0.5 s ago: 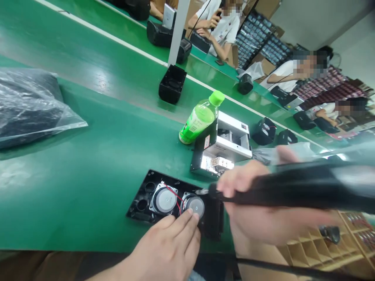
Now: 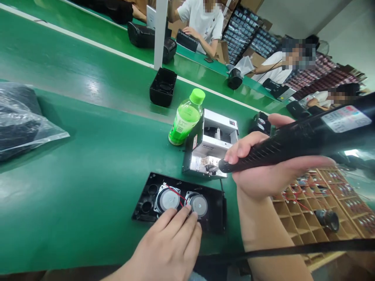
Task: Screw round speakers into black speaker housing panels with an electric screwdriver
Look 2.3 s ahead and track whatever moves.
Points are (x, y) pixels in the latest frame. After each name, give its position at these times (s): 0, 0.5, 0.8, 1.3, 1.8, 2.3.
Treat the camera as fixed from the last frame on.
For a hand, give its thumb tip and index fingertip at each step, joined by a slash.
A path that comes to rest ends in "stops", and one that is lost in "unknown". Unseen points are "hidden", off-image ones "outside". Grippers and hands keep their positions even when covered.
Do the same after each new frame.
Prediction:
black electric screwdriver: (296, 140) (297, 189) (263, 233) (248, 235) (235, 237) (232, 267)
left hand: (191, 242)/(200, 228) (168, 223)/(170, 212) stops

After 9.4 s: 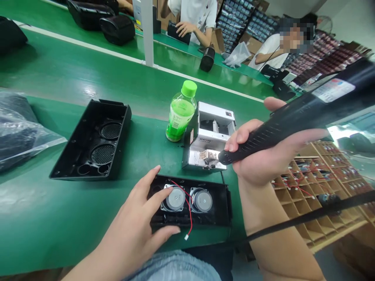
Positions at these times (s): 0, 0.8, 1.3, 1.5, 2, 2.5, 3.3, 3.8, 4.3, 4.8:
black electric screwdriver: (296, 119) (276, 247) (233, 215) (227, 211) (221, 213) (226, 251) (300, 138) (275, 155) (227, 184) (207, 168)
black housing panel with two round speakers: (187, 202) (188, 205) (188, 204) (188, 203) (187, 203) (188, 205) (197, 209) (196, 209) (192, 213) (192, 210)
left hand: (169, 217)/(170, 189) (172, 206)/(179, 193) (173, 205)/(177, 198) (173, 206)/(176, 200) (173, 206)/(175, 202) (172, 208)/(178, 200) (179, 209)/(190, 198) (175, 232)/(162, 180) (180, 240)/(163, 182) (182, 242)/(165, 181)

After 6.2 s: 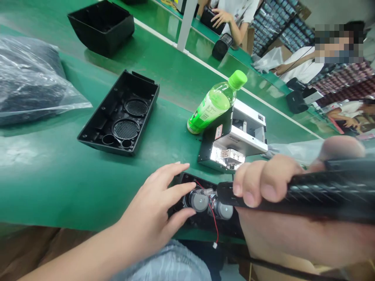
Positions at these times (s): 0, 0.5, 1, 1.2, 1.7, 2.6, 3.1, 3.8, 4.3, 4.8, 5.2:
black electric screwdriver: (296, 193) (299, 194) (302, 195) (304, 195) (272, 170) (288, 146) (315, 185) (373, 137) outside outside (367, 170)
left hand: (187, 205)/(194, 185) (189, 193)/(193, 199) (193, 193)/(190, 201) (200, 212)/(193, 168) (187, 226)/(188, 167) (185, 221)/(186, 167) (184, 220)/(186, 166) (180, 213)/(183, 165) stops

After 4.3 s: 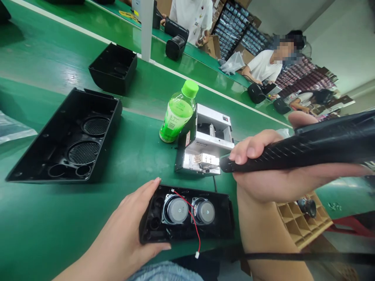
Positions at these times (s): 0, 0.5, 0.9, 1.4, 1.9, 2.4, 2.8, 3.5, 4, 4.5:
black electric screwdriver: (299, 148) (291, 153) (292, 167) (226, 183) (289, 173) (295, 135) (319, 148) (222, 187) (207, 181) (211, 195)
left hand: (161, 233)/(156, 182) (162, 233)/(156, 182) (162, 234)/(157, 181) (169, 245)/(157, 183) (158, 205)/(169, 206) (175, 180)/(178, 184) unknown
right hand: outside/(292, 117) (361, 155)/(264, 120) outside/(288, 120) (290, 198)/(210, 151) outside/(321, 119) (367, 146)/(265, 110) (365, 160)/(276, 124) unknown

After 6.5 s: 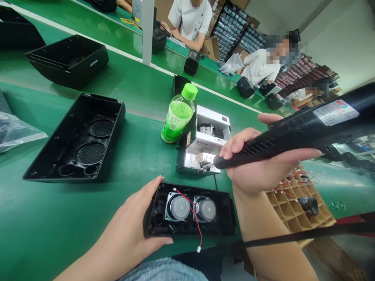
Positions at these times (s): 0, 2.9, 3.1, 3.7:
black electric screwdriver: (293, 133) hidden (292, 218) outside
black housing panel with two round speakers: (190, 211) (183, 221) (191, 216) (215, 222)
left hand: (163, 230)/(158, 178) (164, 216)/(170, 220) (175, 212)/(167, 227) (227, 151)/(235, 140)

